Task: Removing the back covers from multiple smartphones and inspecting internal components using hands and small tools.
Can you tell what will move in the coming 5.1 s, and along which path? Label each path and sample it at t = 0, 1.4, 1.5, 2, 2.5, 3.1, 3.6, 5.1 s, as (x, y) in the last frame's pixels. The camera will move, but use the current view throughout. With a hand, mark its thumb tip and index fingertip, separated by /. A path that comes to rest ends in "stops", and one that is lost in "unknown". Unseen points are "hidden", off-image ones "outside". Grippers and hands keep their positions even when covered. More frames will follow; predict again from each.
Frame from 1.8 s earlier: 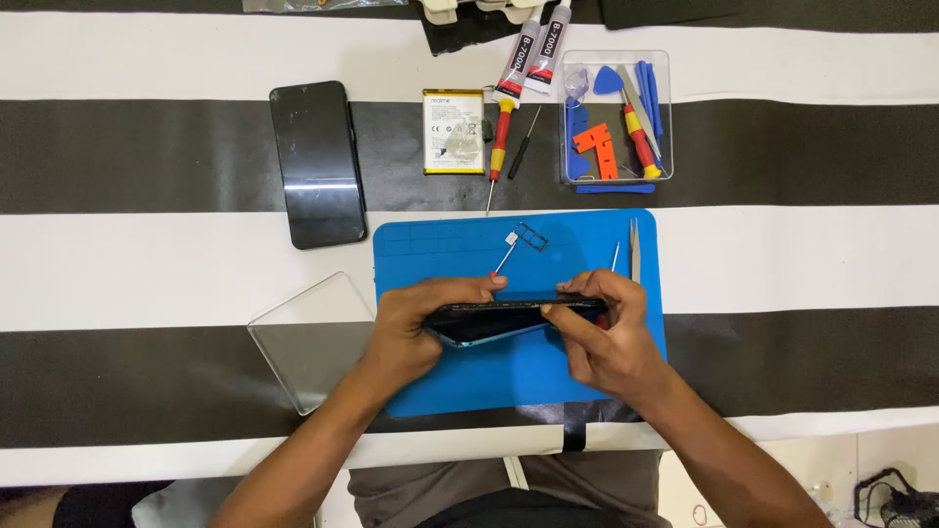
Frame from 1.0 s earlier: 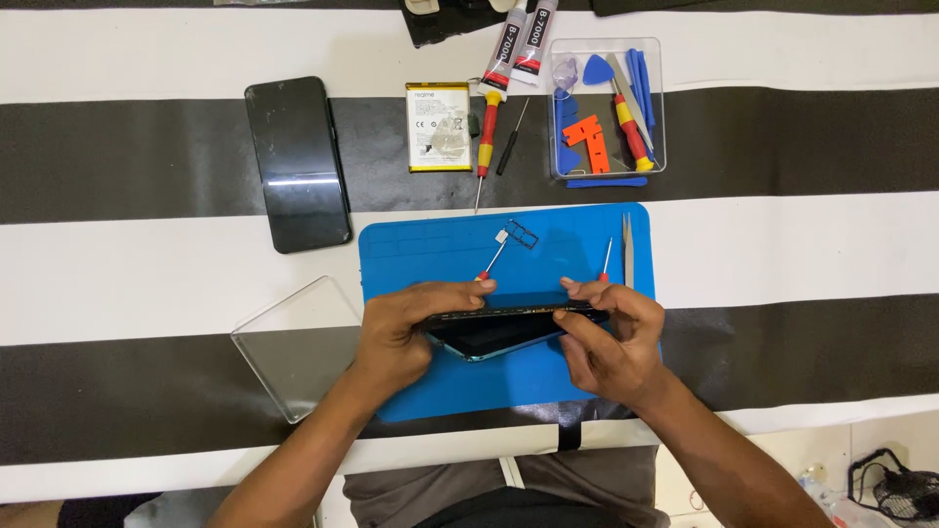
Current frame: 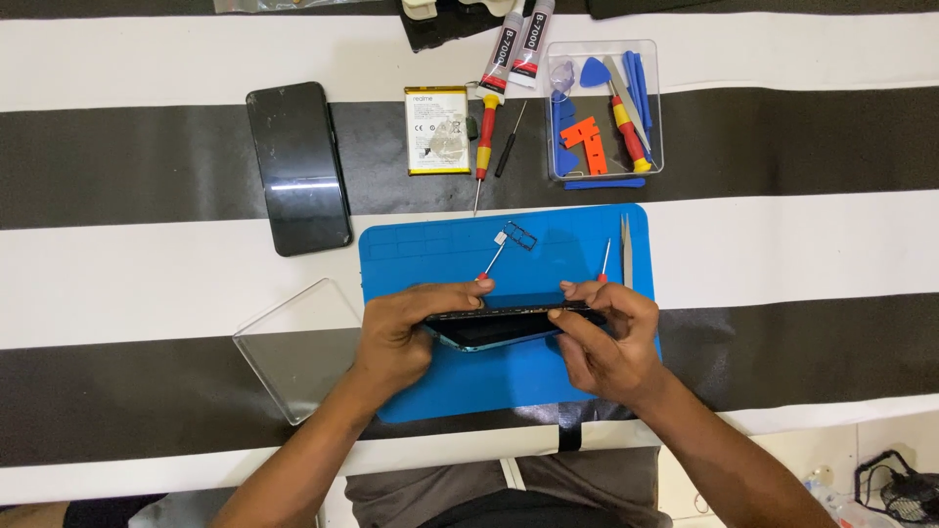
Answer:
right hand: (566, 323)/(556, 312) (554, 317)/(536, 314) (556, 320)/(540, 315) (573, 334)/(568, 315) (572, 334)/(569, 311) (569, 332)/(571, 312) (570, 328)/(560, 311) (582, 324)/(605, 310)

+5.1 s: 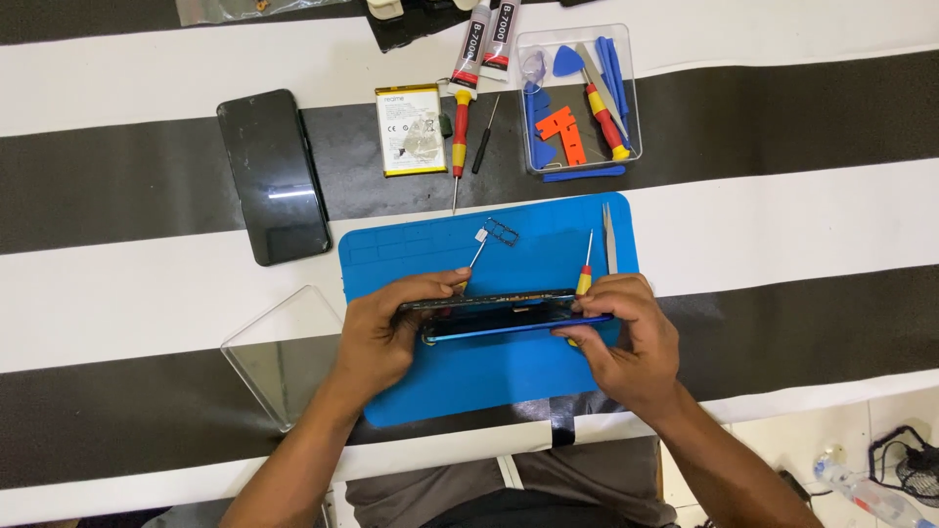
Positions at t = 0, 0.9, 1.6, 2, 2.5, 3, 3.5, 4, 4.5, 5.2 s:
blue smartphone: (496, 314) (490, 315) (485, 319) (487, 317) (484, 307) (475, 297) (475, 290) (472, 293) stops
left hand: (433, 299)/(453, 292) (436, 299)/(454, 294) (418, 310)/(449, 297) (424, 308)/(449, 295) (414, 303)/(445, 283) (418, 310)/(442, 283) (431, 306)/(441, 279) (429, 311)/(442, 280) (436, 315)/(443, 292) (441, 309)/(444, 289)
right hand: (562, 318)/(583, 303) (558, 334)/(523, 318) (544, 343)/(512, 312) (532, 378)/(517, 309) (557, 316)/(536, 308) (544, 303)/(528, 285) (540, 291)/(520, 289) (531, 289)/(521, 288) (527, 292)/(520, 284) (528, 290)/(519, 277)

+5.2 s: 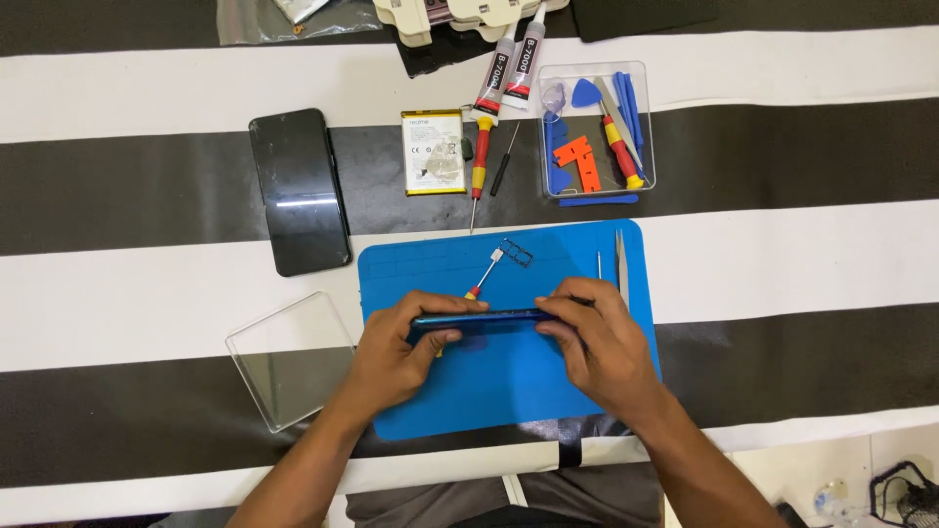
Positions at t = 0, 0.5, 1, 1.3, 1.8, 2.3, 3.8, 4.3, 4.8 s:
blue smartphone: (491, 318) (505, 314) (512, 330) (501, 255) (467, 228) (456, 233) (465, 260) stops
left hand: (460, 326)/(463, 307) (469, 331)/(471, 308) (481, 282)/(537, 271) (500, 242)/(484, 182) (441, 233)/(412, 192) (431, 209)/(425, 185) (446, 221)/(426, 233) (425, 212)/(406, 174) (430, 223)/(425, 176)
right hand: (545, 312)/(538, 299) (573, 292)/(557, 289) (573, 275)/(558, 278) (568, 248)/(586, 162) (515, 268)/(503, 230) (496, 265)/(484, 244) (483, 311)/(482, 226) (504, 285)/(496, 226) (509, 289)/(505, 225)

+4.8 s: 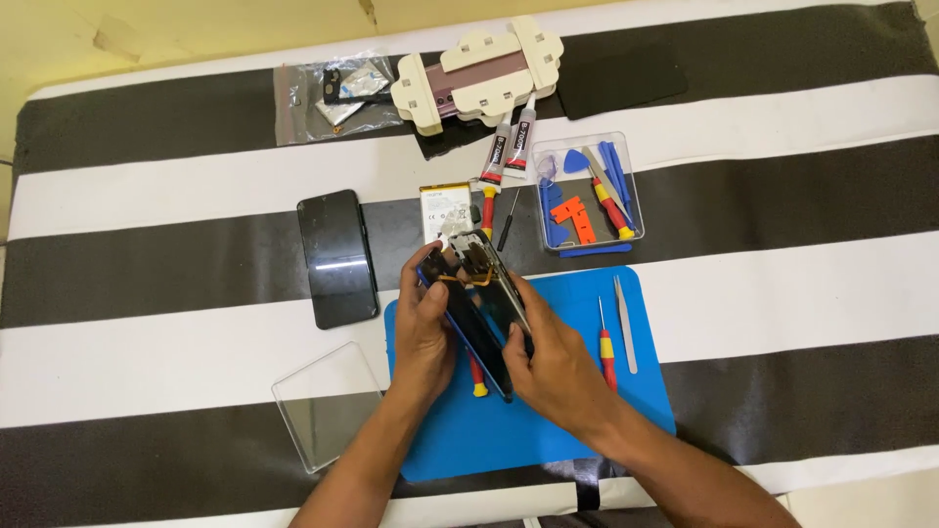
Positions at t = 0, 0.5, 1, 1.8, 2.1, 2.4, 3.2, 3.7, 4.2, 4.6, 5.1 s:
blue smartphone: (480, 309) (483, 307) (479, 318) (484, 328) (488, 312) (497, 306) (498, 307) (494, 312) (503, 313) (513, 316) (523, 322)
left hand: (442, 280)/(439, 240) (458, 308)/(451, 262) (466, 308)/(441, 266) (474, 305)/(425, 251) (463, 334)/(460, 309) (487, 329)/(487, 323) (484, 340)/(492, 302) (460, 323)/(422, 273) (492, 350)/(461, 249) (498, 339)/(476, 271) (503, 324)/(476, 264)
right hand: (513, 333)/(506, 278) (518, 329)/(512, 278) (517, 326)/(510, 279) (516, 334)/(514, 285) (516, 328)/(515, 282) (516, 328)/(516, 283) (518, 327)/(517, 284) (523, 323)/(526, 278) (526, 320)/(530, 279) (539, 322)/(537, 280) (557, 338)/(541, 294)

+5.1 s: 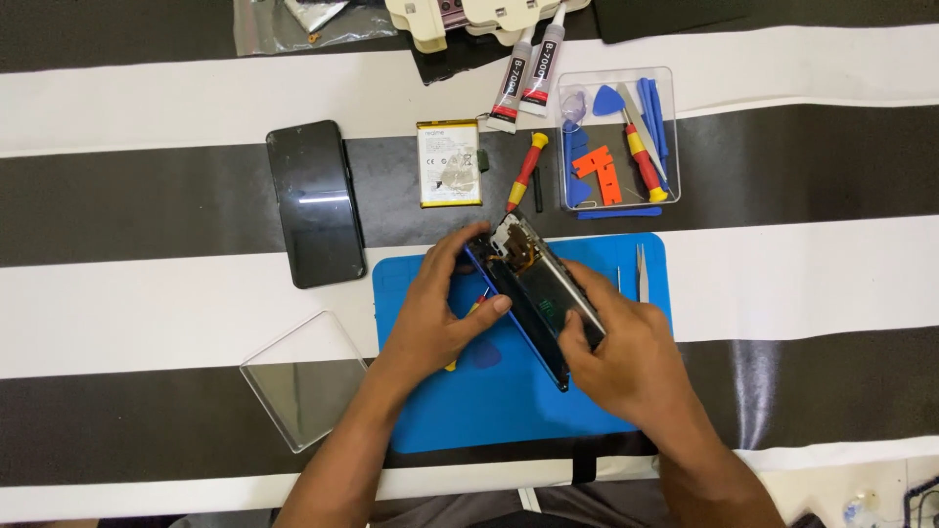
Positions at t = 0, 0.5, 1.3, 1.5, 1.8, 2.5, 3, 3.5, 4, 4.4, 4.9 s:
blue smartphone: (534, 298) (515, 295) (493, 291) (435, 282) (415, 309) (407, 352) (415, 360) (447, 344) (445, 330) (464, 336) (481, 336)
left hand: (510, 299)/(482, 224) (508, 298)/(484, 223) (489, 296)/(451, 208) (466, 305)/(405, 212) (422, 316)/(395, 206) (392, 347)/(383, 238) (394, 358)/(398, 262) (446, 342)/(460, 253) (429, 268)/(432, 232) (417, 274)/(417, 231) (439, 299)/(450, 219)
right hand: (572, 319)/(557, 266) (539, 337)/(534, 271) (514, 357)/(513, 299) (464, 362)/(456, 317) (442, 411)/(458, 322) (465, 423)/(457, 408) (480, 372)/(474, 346) (469, 357)/(447, 319) (473, 340)/(465, 327) (489, 322)/(469, 313) (506, 309)/(478, 323)

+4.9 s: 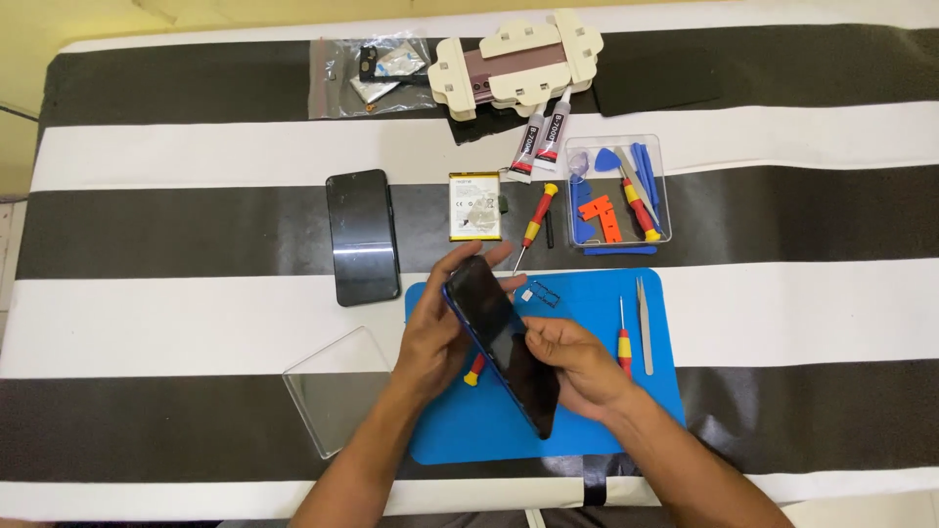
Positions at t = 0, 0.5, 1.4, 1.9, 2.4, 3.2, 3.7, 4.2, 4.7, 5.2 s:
blue smartphone: (502, 345) (524, 294) (533, 276) (520, 270) (515, 268) (508, 272) (549, 307) (563, 314) (529, 354) (543, 359)
left hand: (472, 300)/(480, 241) (450, 281)/(455, 271) (497, 295)/(475, 284) (482, 284)/(463, 270) (475, 287)/(460, 263) (461, 285)/(459, 271) (517, 330)/(513, 277) (535, 360)/(552, 309) (485, 307)/(494, 293) (502, 319)/(494, 304)
right hand: (522, 327)/(497, 340) (650, 296)/(550, 288) (579, 313)/(563, 290) (557, 331)/(542, 300) (552, 316)/(539, 303) (546, 318)/(530, 295) (571, 297)/(546, 277) (577, 312)/(543, 309) (540, 327)/(510, 344) (541, 333)/(536, 362)

